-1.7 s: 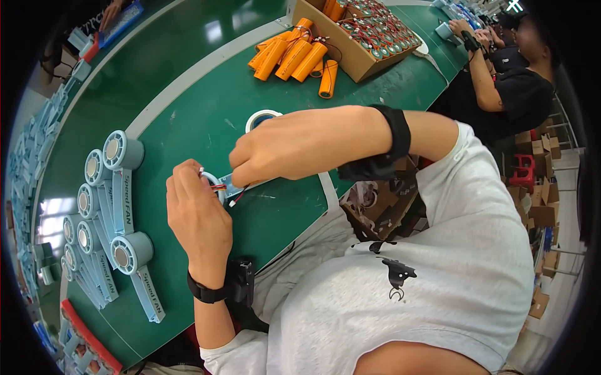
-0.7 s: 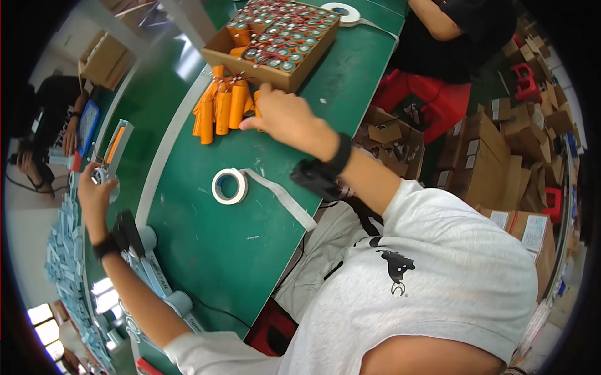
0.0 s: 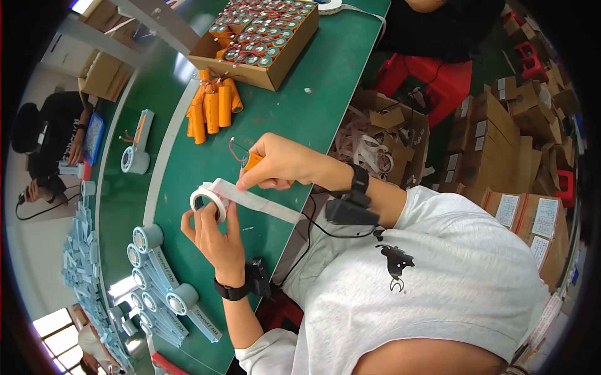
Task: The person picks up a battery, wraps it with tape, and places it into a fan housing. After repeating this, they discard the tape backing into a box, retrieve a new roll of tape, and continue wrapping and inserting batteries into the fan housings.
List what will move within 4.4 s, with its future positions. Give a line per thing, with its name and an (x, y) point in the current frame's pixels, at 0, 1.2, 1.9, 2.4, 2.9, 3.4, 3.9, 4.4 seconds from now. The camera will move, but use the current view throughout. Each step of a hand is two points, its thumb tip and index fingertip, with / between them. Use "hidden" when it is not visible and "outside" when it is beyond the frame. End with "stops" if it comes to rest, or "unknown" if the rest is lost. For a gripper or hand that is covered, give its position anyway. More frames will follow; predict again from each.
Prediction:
white tape roll: (209, 203) (176, 225) (206, 204) (217, 185) (249, 223) stops
orange battery: (257, 165) (180, 208) (200, 165) (197, 117) (203, 153) (197, 219) (186, 223) (195, 223)
light blue fan housing: (154, 251) (154, 251) (154, 251) (154, 251) (193, 242) (207, 242) (195, 232) (193, 238)
left hand: (234, 205)/(218, 203) (197, 232)/(187, 217) (226, 212)/(220, 202) (207, 191)/(205, 177) (177, 244)/(169, 234) (203, 259)/(197, 244) (199, 243)/(192, 239) (187, 242)/(184, 238)
right hand: (243, 186)/(249, 182) (174, 210)/(178, 206) (183, 162)/(179, 147) (194, 113)/(173, 89) (214, 163)/(196, 154) (212, 224)/(184, 212) (200, 229)/(183, 227) (212, 223)/(195, 225)

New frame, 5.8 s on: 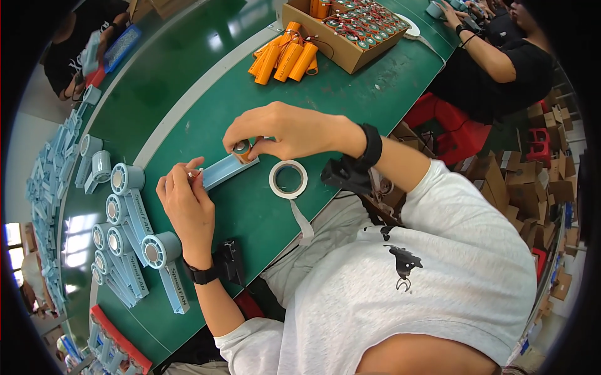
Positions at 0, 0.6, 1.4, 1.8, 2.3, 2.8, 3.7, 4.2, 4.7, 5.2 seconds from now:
orange battery: (244, 151) (211, 178) (230, 150) (250, 139) (243, 150) (237, 158) (246, 162) (226, 165) stops
light blue fan housing: (212, 174) (202, 188) (217, 172) (222, 170) (217, 181) (223, 173) (231, 172) (206, 185) stops
pair of light blue fan housings: hidden hidden (155, 80) (155, 80) (155, 80) (155, 80) (155, 80) (202, 33) (230, 19) (180, 122)
pair of light blue fan housings: (93, 162) (93, 162) (93, 162) (93, 162) (93, 162) (93, 162) (93, 162) (93, 162) (173, 48) (74, 282)
left hand: (193, 175)/(192, 173) (187, 176)/(185, 179) (202, 173)/(202, 171) (202, 174)/(204, 170) (194, 171)/(194, 171) (211, 169)/(203, 164) (223, 182)/(217, 162) (160, 133)/(143, 86) (173, 82)/(156, 68) (101, 292)/(74, 291)
right hand: (250, 156)/(232, 153) (221, 177)/(214, 175) (245, 153)/(236, 147) (256, 150)/(253, 143) (223, 161)/(218, 163) (247, 161)/(227, 157) (263, 153)/(242, 145) (214, 26)/(202, 17) (230, 28)/(208, 27) (190, 124)/(163, 141)

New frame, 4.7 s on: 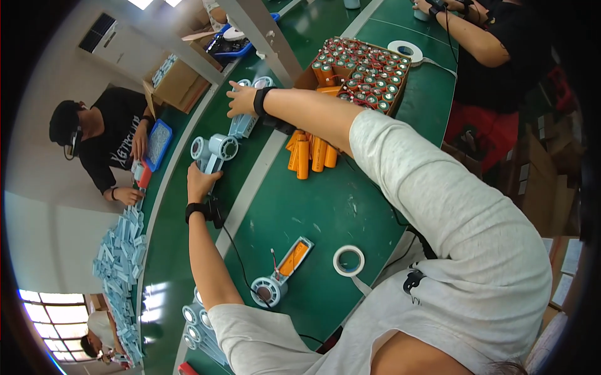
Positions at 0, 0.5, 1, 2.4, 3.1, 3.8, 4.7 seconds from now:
orange battery: (294, 258) (294, 258) (298, 272) (281, 285) (285, 284) hidden (309, 280)
light blue fan housing: (281, 275) (281, 275) (281, 280) (283, 277) (285, 278) (289, 277) (296, 273)
pair of light blue fan housings: (248, 106) (242, 222) (247, 230) stops
pair of light blue fan housings: (210, 157) (174, 355) (250, 366) stops
left hand: (220, 176)/(200, 163) (199, 358)/(170, 357) (255, 359)/(229, 373) (282, 285)/(267, 268) (283, 283)/(269, 268) (289, 282)/(273, 266) (290, 281)/(275, 263)
right hand: (251, 112)/(232, 116) (250, 218)/(232, 237) (316, 257)/(300, 248) (309, 274)/(299, 276) (314, 275)/(297, 277) (320, 275)/(302, 279) (335, 270)/(319, 275)

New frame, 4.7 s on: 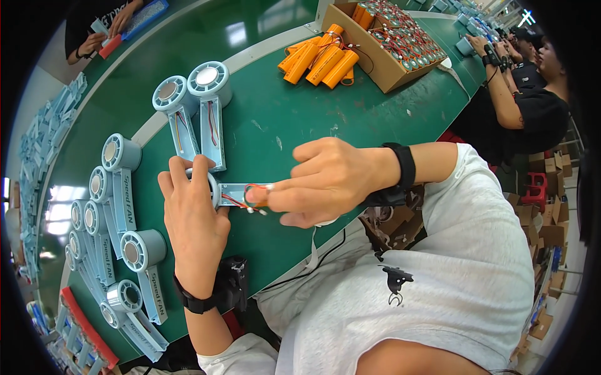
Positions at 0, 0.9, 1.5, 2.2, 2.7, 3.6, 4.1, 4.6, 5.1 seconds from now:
orange battery: (261, 195) (313, 186) (270, 199) (278, 197) (278, 195) (263, 193) (264, 192) (241, 54) (291, 19)
light blue fan housing: (230, 194) (253, 207) (245, 209) (260, 227) (279, 226) (276, 223) (289, 221) (246, 31) (215, 11)
left hand: (213, 208)/(206, 171) (199, 205)/(197, 157) (206, 201)/(200, 153) (230, 206)/(230, 195) (221, 193)/(217, 191) (211, 191)/(205, 193) (211, 210)/(195, 159) (253, 216)/(282, 166) (214, 157)/(176, 120)
right hand: (289, 207)/(269, 201) (320, 195)/(313, 152) (282, 217)/(275, 201) (272, 201)/(265, 191) (273, 186)/(273, 180) (261, 192)/(237, 188) (256, 185)/(236, 171) (216, 51)/(221, 61) (214, 31)/(213, 26)

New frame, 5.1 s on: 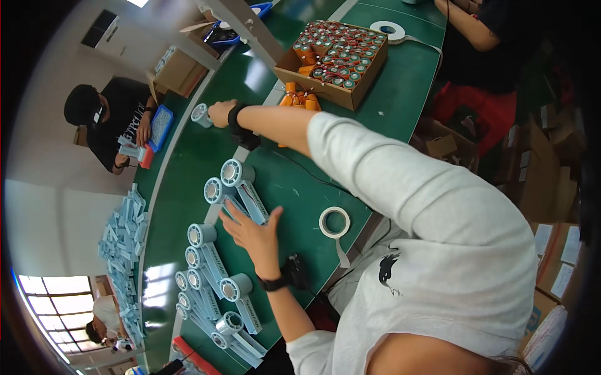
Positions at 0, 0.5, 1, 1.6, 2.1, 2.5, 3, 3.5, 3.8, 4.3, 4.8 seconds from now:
white tape roll: (334, 222) (334, 222) (353, 227) (328, 169) (264, 208) (247, 211) (253, 216) (276, 204) (290, 209) (279, 202) (304, 183)
orange battery: (252, 110) (268, 68) (268, 68) (268, 68) (268, 68) (268, 68) hidden hidden hidden hidden hidden
light blue fan housing: (207, 115) (261, 63) (261, 63) (261, 63) (261, 63) (261, 63) (261, 63) (261, 63) (261, 63) hidden hidden
pair of light blue fan housings: (233, 192) (208, 215) (228, 216) stops
orange battery: hidden hidden hidden hidden (290, 115) (321, 134) (353, 161) (301, 171) (303, 192) (296, 170) (299, 145)
orange battery: hidden hidden hidden hidden hidden (308, 142) (310, 161) stops
left hand: (262, 213)/(225, 203) (224, 228)/(192, 230) (345, 241)/(343, 215) (320, 190)/(320, 168) (288, 217)/(278, 194) (262, 223)/(249, 201) (268, 228)/(259, 206) (286, 220)/(283, 202) (284, 228)/(291, 210) (305, 213)/(291, 203) (317, 196)/(315, 183)
right hand: (217, 122)/(215, 117) (344, 205)/(311, 183) (367, 230)/(344, 222) (399, 215)/(402, 234) (286, 118)/(297, 112) (319, 141)/(319, 128) (358, 166)/(347, 157) (299, 184)/(292, 168) (291, 196)/(302, 186) (289, 155)/(279, 152) (292, 135)/(283, 136)

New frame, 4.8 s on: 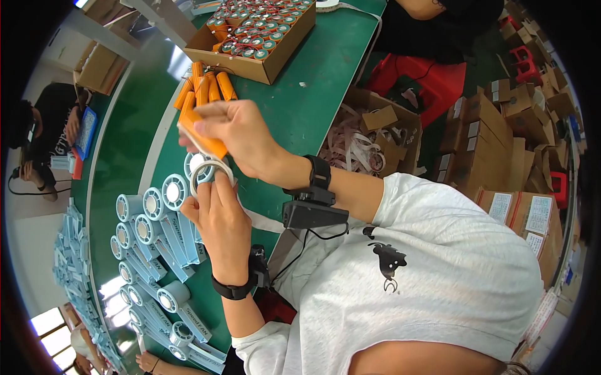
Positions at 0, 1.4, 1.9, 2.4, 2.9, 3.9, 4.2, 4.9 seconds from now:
white tape roll: (211, 176) (270, 167) (270, 167) (270, 167) (270, 167) (270, 167) (270, 167) (188, 207)
orange battery: (203, 133) (243, 213) (242, 283) (244, 282) (171, 206) (128, 140) (148, 97) (148, 97)
light blue fan housing: (198, 171) (233, 270) (233, 282) (233, 282) (229, 296) (121, 158) (134, 125) (134, 125)
orange battery: (218, 150) (218, 150) (218, 150) (218, 150) (218, 150) (218, 150) (199, 131) (273, 192)
left hand: (232, 188)/(226, 175) (232, 288)/(212, 271) (247, 279)/(238, 275) (239, 275)/(231, 278) (229, 278)/(211, 270) (112, 166)/(99, 155) (270, 204)/(265, 179) (200, 219)/(188, 206)
right hand: (192, 124)/(185, 126) (264, 212)/(246, 201) (273, 275)/(256, 272) (269, 268)/(259, 268) (263, 258)/(249, 263) (209, 150)/(204, 149) (203, 121)/(194, 124) (256, 229)/(257, 225)

